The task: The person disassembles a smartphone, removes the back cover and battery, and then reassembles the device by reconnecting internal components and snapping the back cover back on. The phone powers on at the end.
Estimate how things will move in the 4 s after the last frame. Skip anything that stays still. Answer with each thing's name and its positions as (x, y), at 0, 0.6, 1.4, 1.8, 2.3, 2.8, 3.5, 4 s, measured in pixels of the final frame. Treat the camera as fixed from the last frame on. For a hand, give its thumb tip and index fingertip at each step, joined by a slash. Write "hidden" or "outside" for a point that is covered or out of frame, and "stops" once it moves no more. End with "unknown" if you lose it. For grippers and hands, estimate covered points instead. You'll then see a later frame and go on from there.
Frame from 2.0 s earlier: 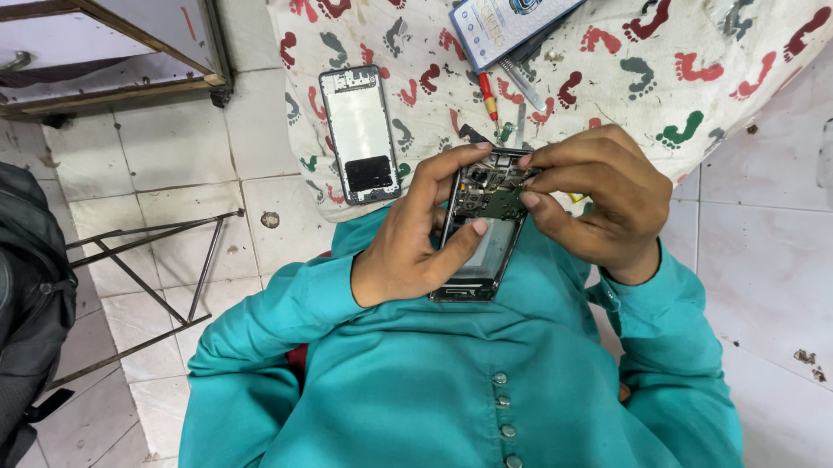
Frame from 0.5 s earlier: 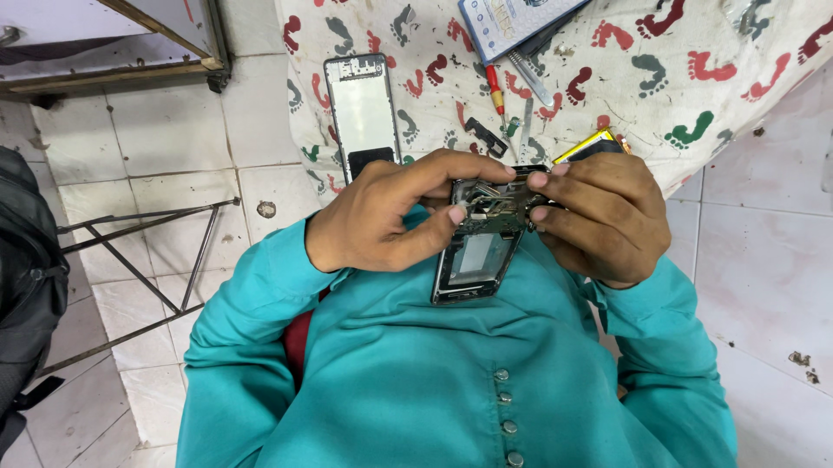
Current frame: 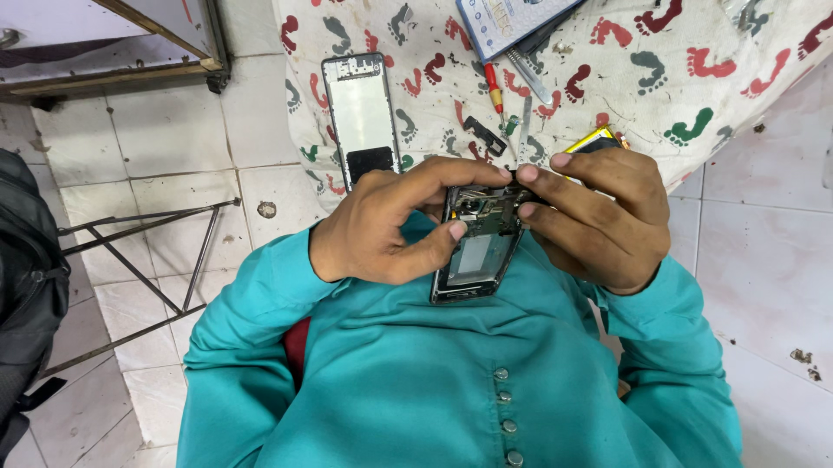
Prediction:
green phone motherboard with camera: (487, 211) (486, 214) (498, 224) (498, 223) (507, 228) (502, 235) (483, 231) (485, 232)
tiny black phone component: hidden hidden (554, 233) (535, 239) (613, 194) hidden hidden hidden
left hand: (454, 223)/(488, 173) (475, 212)/(489, 172) (476, 202)/(487, 173) (472, 202)/(485, 177) (475, 210)/(489, 181) (479, 235)/(494, 192) (488, 233)/(498, 212) (499, 235)/(503, 214)
right hand: (524, 197)/(532, 208) (515, 196)/(528, 205) (549, 219)/(574, 226) (534, 227)/(549, 237) (635, 194)/(616, 193) (543, 221)/(553, 227) (515, 229)/(529, 227) (519, 223)/(545, 222)

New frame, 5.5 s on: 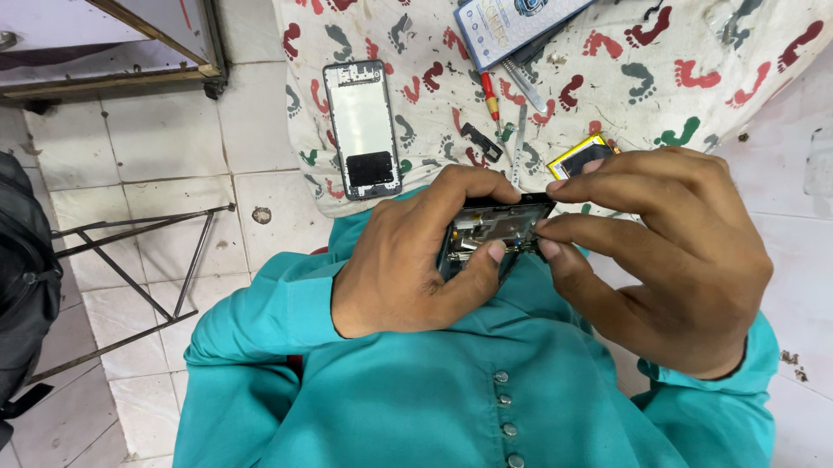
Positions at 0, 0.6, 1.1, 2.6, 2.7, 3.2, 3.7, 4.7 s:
opened smartphone chassis: (489, 239) (487, 242) (499, 237) (491, 222) stops
green phone motherboard with camera: (500, 244) (495, 243) (499, 258) (504, 223) (504, 222) (503, 220) (500, 218) (505, 226)
left hand: (496, 253)/(504, 187) (494, 254)/(506, 192) (497, 249)/(501, 227) (504, 236)/(502, 210) (504, 237)/(502, 211) (500, 234)/(499, 209) (500, 232)/(499, 205) (505, 241)/(503, 215)
right hand: (555, 245)/(552, 224) (554, 239)/(542, 230) (538, 252)/(535, 235) (555, 219)/(569, 216) (554, 216)/(570, 214) (563, 213)/(566, 207) (552, 228)/(548, 208) (554, 235)/(558, 215)

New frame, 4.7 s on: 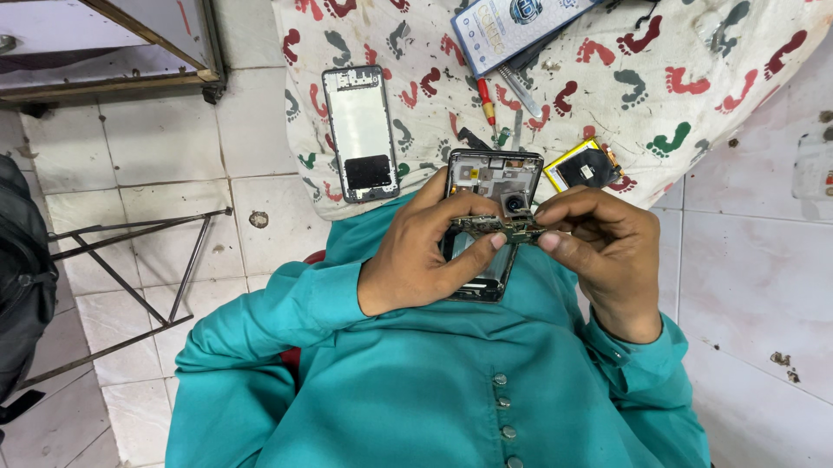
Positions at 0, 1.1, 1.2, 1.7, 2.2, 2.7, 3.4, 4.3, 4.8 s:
green phone motherboard with camera: (498, 227) (506, 230) (506, 230) (505, 235) (500, 235) (495, 239) (484, 257) (500, 274) (495, 274)
left hand: (498, 242)/(496, 216) (500, 251)/(501, 223) (499, 253)/(500, 223) (500, 249)/(500, 222) (496, 248)/(498, 219) (503, 261)/(493, 225) (497, 268)/(486, 241) (504, 280)/(502, 257) (501, 280)/(499, 257)
right hand: (546, 237)/(550, 216) (552, 228)/(553, 221) (555, 229)/(555, 224) (555, 230)/(556, 218) (555, 230)/(548, 222) (529, 245)/(541, 228) (518, 274)/(535, 260) (527, 290)/(550, 280) (519, 293)/(547, 279)

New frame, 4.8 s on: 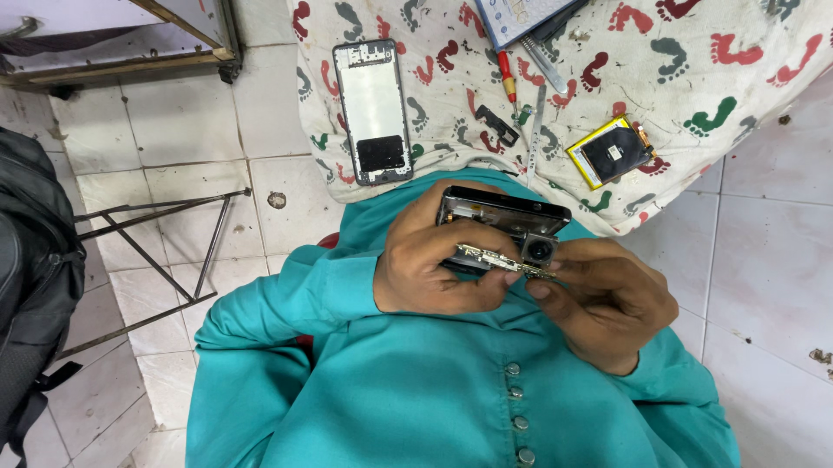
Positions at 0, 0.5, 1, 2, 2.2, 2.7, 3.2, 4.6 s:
opened smartphone chassis: (498, 227) (505, 216) (505, 212) (503, 213) (501, 216) (495, 196) (488, 209) (502, 212)
green phone motherboard with camera: (508, 261) (522, 234) (525, 223) (529, 230) (524, 231) (537, 208) (520, 183) (509, 200)
left hand: (514, 269)/(511, 245) (514, 253)/(518, 220) (516, 240)/(520, 209) (512, 243)/(519, 215) (514, 246)/(518, 217) (520, 245)/(521, 197) (483, 221)/(444, 117) (491, 230)/(479, 135)
right hand: (533, 281)/(563, 267) (541, 247)/(565, 225) (539, 224)/(571, 210) (537, 229)/(570, 210) (535, 229)/(565, 210) (560, 221)/(583, 205) (568, 186)/(578, 162) (576, 187)/(544, 163)

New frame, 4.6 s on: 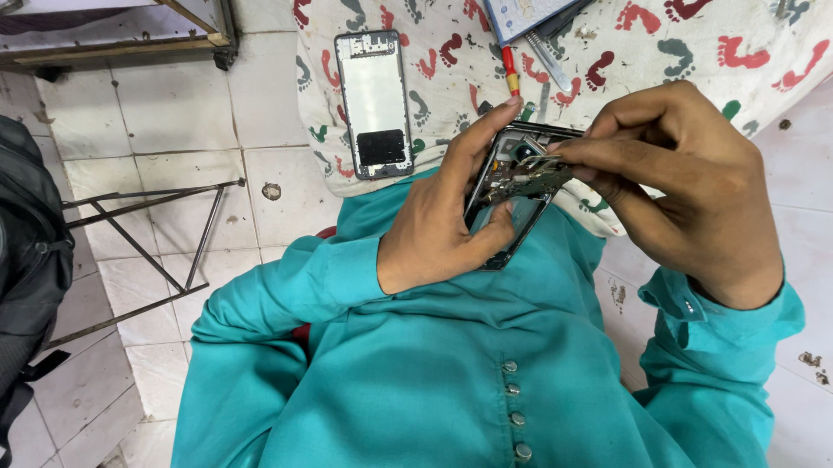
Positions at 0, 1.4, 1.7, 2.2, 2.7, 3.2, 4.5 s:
green phone motherboard with camera: (526, 179) (533, 177) (533, 196) (560, 218) (568, 167) (536, 173) (538, 168)
left hand: (504, 212)/(498, 112) (513, 212)/(509, 115) (502, 217)/(503, 112) (507, 198)/(499, 102) (513, 201)/(507, 109) (511, 210)/(511, 115) (512, 209)/(515, 120)
right hand: (594, 168)/(565, 140) (597, 165)/(582, 143) (601, 180)/(576, 163) (583, 210)/(598, 212) (613, 162)/(624, 145) (591, 166)/(574, 138) (596, 162)/(568, 143)

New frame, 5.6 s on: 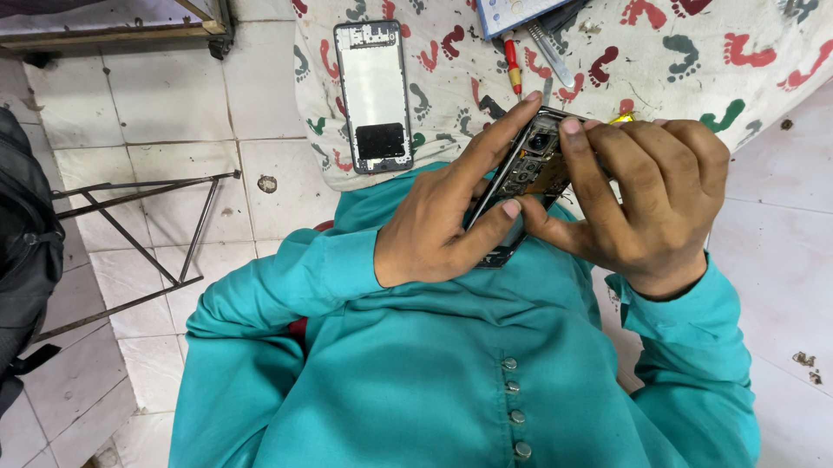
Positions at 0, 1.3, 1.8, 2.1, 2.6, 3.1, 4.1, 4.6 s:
opened smartphone chassis: (526, 189) (530, 190) (533, 193) (528, 201) (524, 203) (517, 205) (522, 208) (531, 215)
green phone motherboard with camera: (539, 164) (550, 169) (550, 182) (549, 190) (543, 182) (535, 177) (539, 185) (552, 197)
left hand: (513, 204)/(516, 112) (510, 188)/(525, 121) (512, 187)/(533, 114) (523, 193)/(555, 132) (514, 181)/(538, 136) (507, 183)/(529, 137) (518, 195)/(519, 148) (519, 194)/(522, 164)
right hand: (518, 193)/(569, 121) (537, 195)/(575, 140) (541, 204)/(582, 152) (539, 215)/(580, 162) (528, 208)/(568, 152) (524, 204)/(568, 154) (530, 229)/(559, 199) (607, 180)/(631, 147)

